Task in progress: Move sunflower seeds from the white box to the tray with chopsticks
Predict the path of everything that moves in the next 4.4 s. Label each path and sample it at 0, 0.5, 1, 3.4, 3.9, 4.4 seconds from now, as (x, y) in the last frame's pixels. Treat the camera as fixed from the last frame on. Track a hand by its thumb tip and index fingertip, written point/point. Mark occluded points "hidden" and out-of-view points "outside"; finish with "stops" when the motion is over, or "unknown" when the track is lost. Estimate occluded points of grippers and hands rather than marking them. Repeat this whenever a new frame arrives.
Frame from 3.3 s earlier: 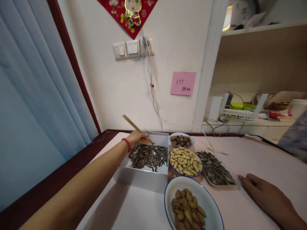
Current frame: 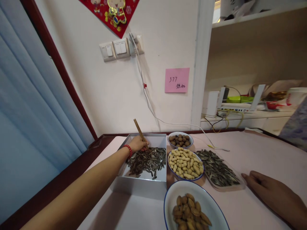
pair of wooden chopsticks: (141, 133) (139, 132) (140, 118) (147, 132) (145, 131) (141, 129)
left hand: (149, 144)/(149, 145) (149, 144)/(148, 144) (157, 126)/(156, 127) (152, 144)/(153, 145) (153, 144)/(153, 145) (151, 138)/(150, 140)

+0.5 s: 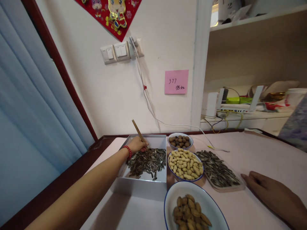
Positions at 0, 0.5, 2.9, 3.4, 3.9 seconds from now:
pair of wooden chopsticks: (140, 134) (140, 119) (147, 133) (145, 132) (141, 130)
left hand: (150, 145)/(149, 145) (157, 127)/(156, 128) (153, 145)/(153, 146) (153, 145)/(153, 146) (152, 139)/(151, 141)

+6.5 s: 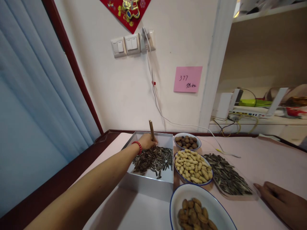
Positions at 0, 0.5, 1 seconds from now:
pair of wooden chopsticks: (152, 132) (153, 130) (144, 124)
left hand: (156, 144)/(157, 144) (156, 143)/(157, 145) (158, 132)/(156, 133)

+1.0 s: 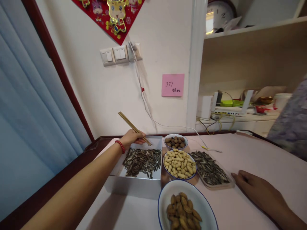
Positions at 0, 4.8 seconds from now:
pair of wooden chopsticks: (134, 128) (137, 136)
left hand: (148, 135)/(147, 136) (147, 143)/(146, 144)

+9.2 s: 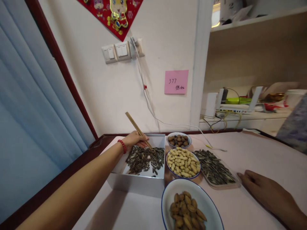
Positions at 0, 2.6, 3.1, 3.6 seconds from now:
pair of wooden chopsticks: (139, 131) (149, 134) (148, 133) (140, 129)
left hand: (150, 138)/(149, 140) (156, 147)/(156, 147) (154, 146)/(154, 148) (151, 136)/(151, 137)

